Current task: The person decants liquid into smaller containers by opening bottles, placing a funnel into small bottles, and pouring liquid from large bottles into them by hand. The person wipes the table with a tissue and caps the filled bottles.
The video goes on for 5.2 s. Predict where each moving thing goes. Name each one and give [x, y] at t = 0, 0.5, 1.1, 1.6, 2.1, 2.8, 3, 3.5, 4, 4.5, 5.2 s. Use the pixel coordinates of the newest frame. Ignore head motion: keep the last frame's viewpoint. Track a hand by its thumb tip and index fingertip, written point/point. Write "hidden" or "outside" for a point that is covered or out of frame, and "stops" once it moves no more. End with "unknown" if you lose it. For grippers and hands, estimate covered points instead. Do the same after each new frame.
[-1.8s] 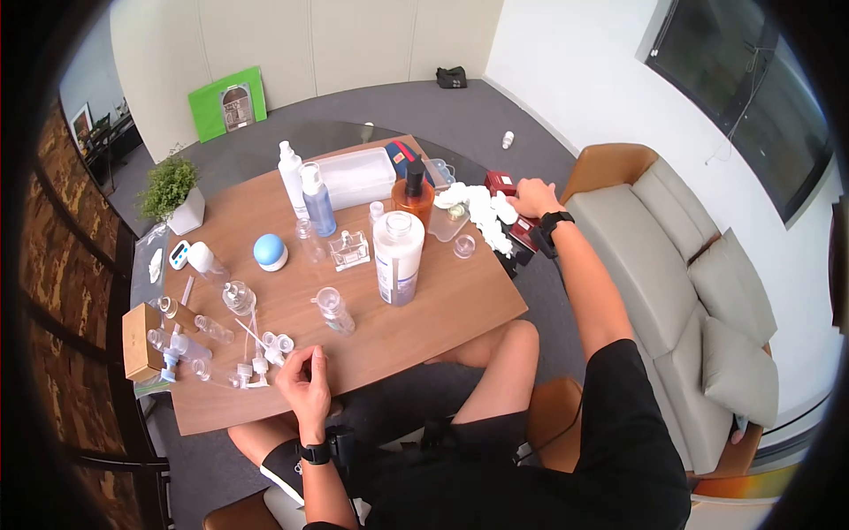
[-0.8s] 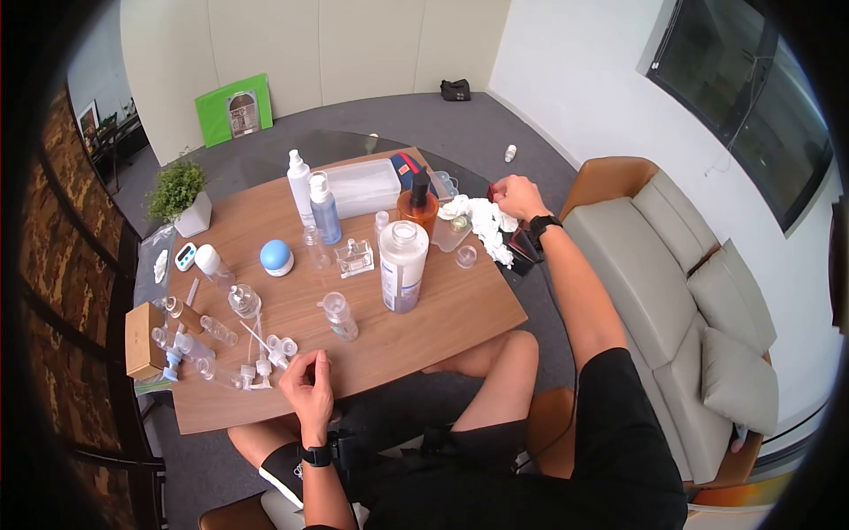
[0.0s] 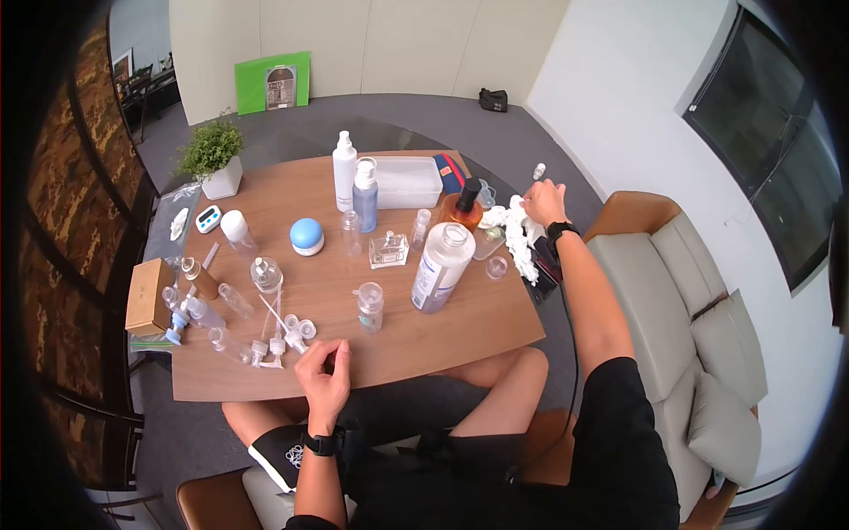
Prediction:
crumpled white tissue: [524, 262] [524, 262] [519, 253] [542, 257] [438, 338] [402, 316] [423, 336] [510, 294] [503, 295] [519, 306] [519, 306]
right hand: [524, 203]/[526, 202] [534, 210]/[533, 206] [528, 264]/[521, 257] [552, 256]/[544, 244] [440, 371]/[439, 343] [399, 355]/[405, 323] [422, 375]/[428, 342] [488, 321]/[508, 300] [494, 321]/[505, 301] [448, 302]/[480, 248] [433, 292]/[462, 248]

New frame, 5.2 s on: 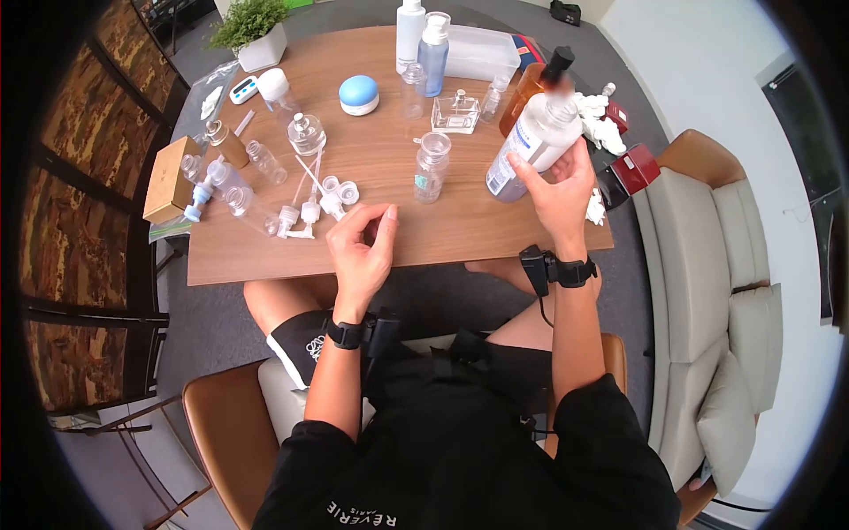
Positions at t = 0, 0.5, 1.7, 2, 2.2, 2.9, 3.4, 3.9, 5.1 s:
large clear bottle with white and blue label: [533, 146] [526, 143] [519, 137] [534, 144] [537, 145] [526, 141] [525, 141] [528, 148] [545, 162]
left hand: [393, 210]/[391, 211] [393, 210]/[392, 211] [394, 210]/[392, 210] [396, 213]/[394, 210] [396, 213]/[394, 212] [402, 216]/[400, 217] [403, 214]/[399, 217] [402, 213]/[399, 215] [406, 198]/[398, 176]
right hand: [511, 158]/[548, 117] [504, 160]/[540, 108] [501, 155]/[528, 102] [521, 153]/[553, 119] [523, 154]/[554, 122] [505, 160]/[551, 122] [502, 161]/[551, 125] [500, 165]/[539, 128] [522, 180]/[559, 143]

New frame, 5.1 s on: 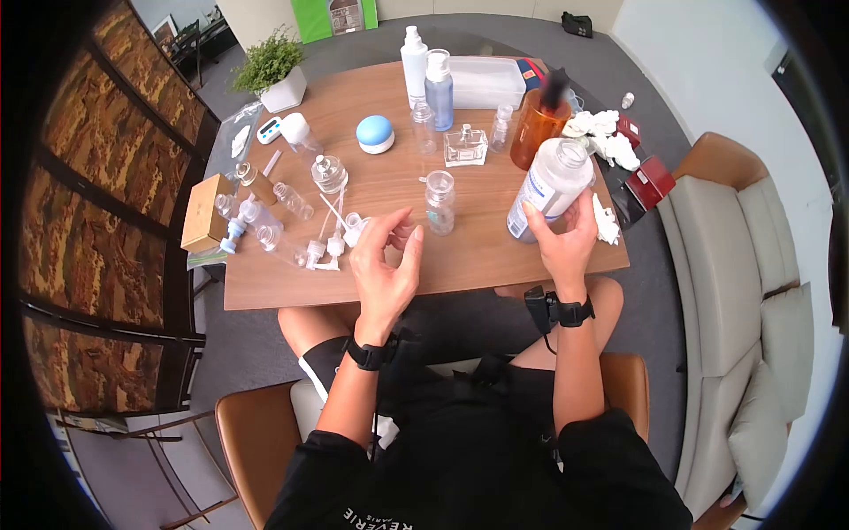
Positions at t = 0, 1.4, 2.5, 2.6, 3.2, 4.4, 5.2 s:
large clear bottle with white and blue label: [549, 188] [517, 171] [504, 165] stops
left hand: [417, 233]/[409, 213] [448, 210]/[417, 176] [407, 243]/[406, 240] [406, 243]/[405, 241] [435, 185]/[418, 160] [454, 186]/[444, 161] [454, 186]/[443, 162]
right hand: [526, 208]/[561, 168] [505, 196]/[530, 138] [502, 195]/[504, 138] [503, 195]/[504, 137] [505, 197]/[503, 137] stops

